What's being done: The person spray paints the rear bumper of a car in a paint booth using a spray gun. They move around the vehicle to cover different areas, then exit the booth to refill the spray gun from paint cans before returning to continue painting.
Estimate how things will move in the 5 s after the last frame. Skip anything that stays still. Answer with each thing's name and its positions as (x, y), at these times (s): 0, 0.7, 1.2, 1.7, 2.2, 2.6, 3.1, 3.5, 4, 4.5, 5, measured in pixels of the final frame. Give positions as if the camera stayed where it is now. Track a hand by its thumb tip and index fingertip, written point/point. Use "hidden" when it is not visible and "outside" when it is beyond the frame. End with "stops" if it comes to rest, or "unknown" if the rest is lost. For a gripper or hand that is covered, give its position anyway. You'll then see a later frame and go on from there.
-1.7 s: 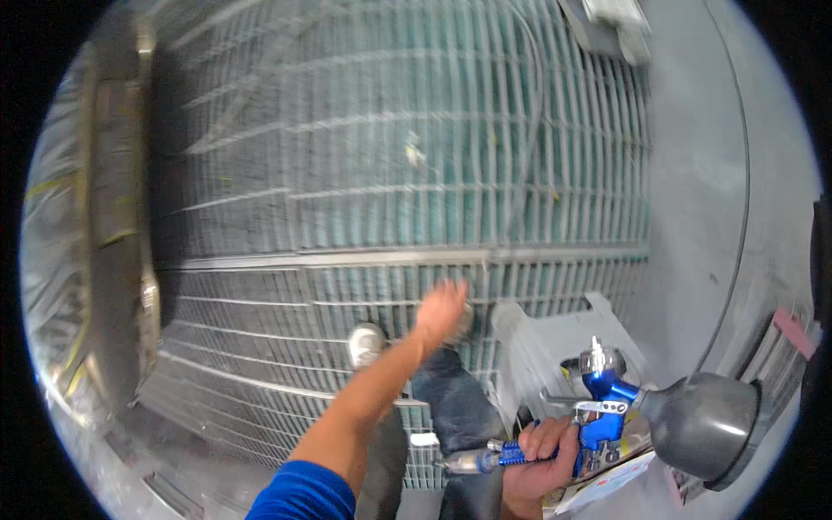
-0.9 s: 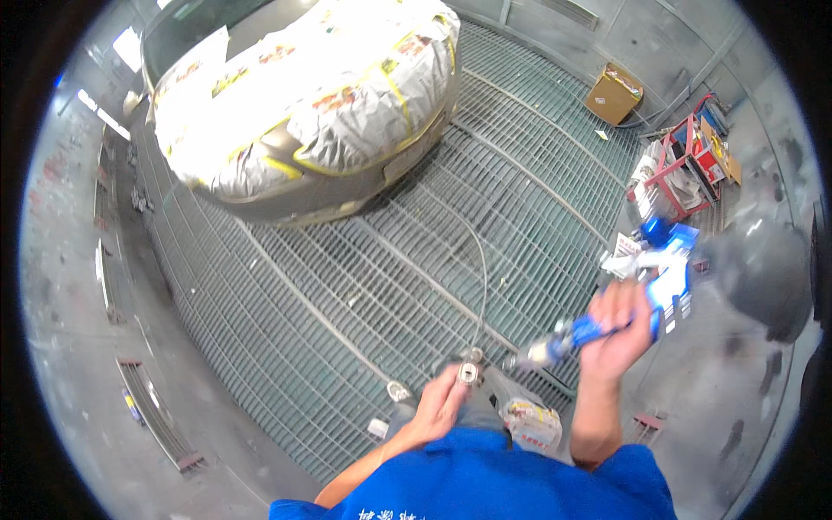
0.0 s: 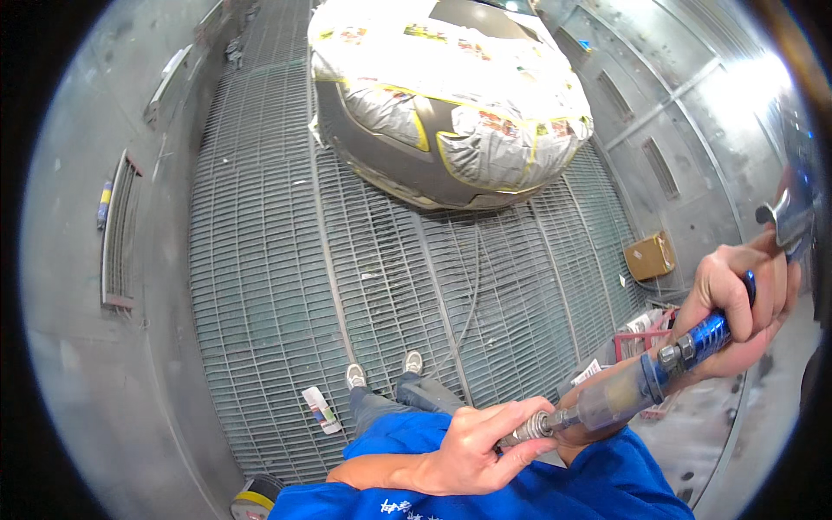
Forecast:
blue spray gun with gray cup: (790, 227) (655, 109) (349, 248) (309, 260) (326, 252) (335, 251) (335, 252) (333, 253) (318, 261) (329, 254) (315, 245)
gray air hose: (471, 312) (452, 301) (396, 439) (355, 439) (367, 438) (367, 433) (367, 435) (382, 432) (378, 429) (372, 431) (359, 426)
left hand: (546, 445)/(548, 406) (477, 409)/(465, 376) (382, 389)/(394, 361) (351, 362)/(366, 361) (367, 356)/(376, 346) (370, 360)/(382, 351) (371, 365)/(379, 348) (391, 365)/(387, 347) (383, 364)/(376, 353) (381, 364)/(375, 348) (373, 355)/(370, 337)
right hand: (792, 279)/(779, 173) (652, 203)/(633, 246) (351, 284)/(326, 275) (292, 300)/(287, 290) (308, 289)/(303, 288) (316, 293)/(312, 289) (319, 294)/(316, 297) (329, 288)/(333, 281) (342, 280)/(365, 282) (319, 289)/(312, 272) (304, 277)/(303, 287)

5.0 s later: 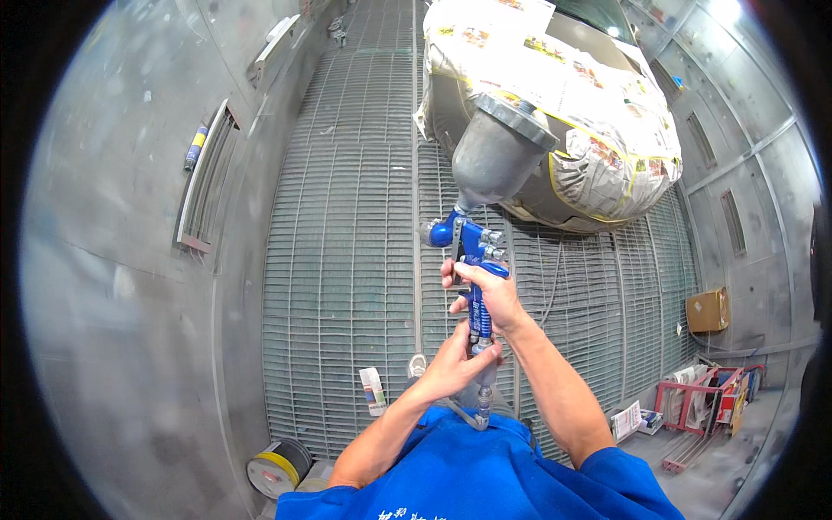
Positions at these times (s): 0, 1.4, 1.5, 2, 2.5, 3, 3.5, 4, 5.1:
blue spray gun with gray cup: (468, 234) (600, 231) (600, 232) (568, 179) (566, 174) (556, 160) (571, 185) (572, 208) (682, 317)
gray air hose: (459, 413) (442, 264) (430, 291) (419, 245) (424, 238) (422, 236) (417, 233) (412, 230) (556, 322)
left hand: (497, 347)/(493, 330) (439, 305)/(440, 301) (430, 286)/(423, 280) (426, 242)/(408, 236) (432, 238)/(416, 231) (430, 235)/(414, 228) unknown
right hand: (456, 261)/(450, 270) (590, 233)/(585, 232) (588, 232)/(586, 233) (556, 177)/(553, 178) (554, 172)/(552, 173) (549, 158)/(545, 159) (562, 184)/(558, 185) (563, 204)/(561, 207) (683, 320)/(674, 319)

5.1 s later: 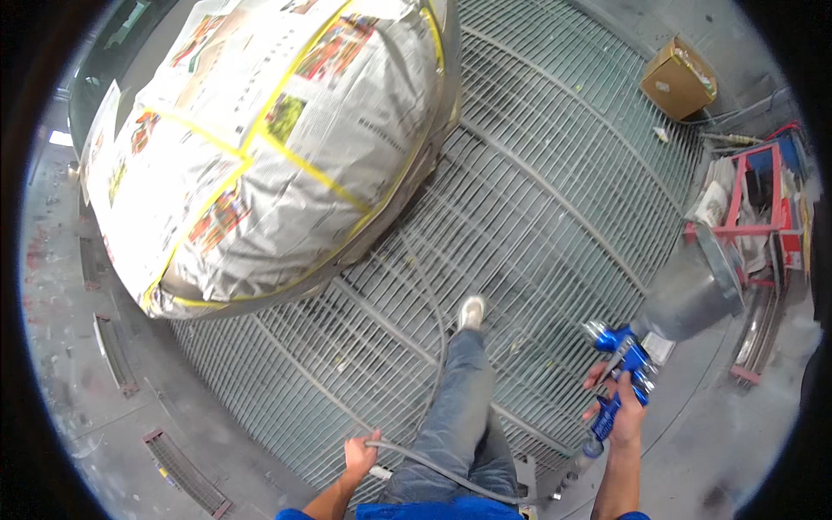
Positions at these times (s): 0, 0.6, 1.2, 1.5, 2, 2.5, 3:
blue spray gun with gray cup: (629, 348) (588, 42) outside outside outside outside (557, 6)
gray air hose: (403, 451) (493, 362) (573, 267) (581, 264) (574, 273) (573, 265) (605, 266)
left hand: (380, 434)/(376, 444) (449, 370)/(458, 390) (546, 288)/(563, 303) (557, 286)/(575, 304) (550, 299)/(571, 321) (553, 293)/(573, 315) (574, 279)/(591, 302)
right hand: (627, 373)/(606, 364) (590, 49)/(578, 59) outside outside/(507, 1) (499, 1)/(505, 14) outside (564, 6)/(555, 20)

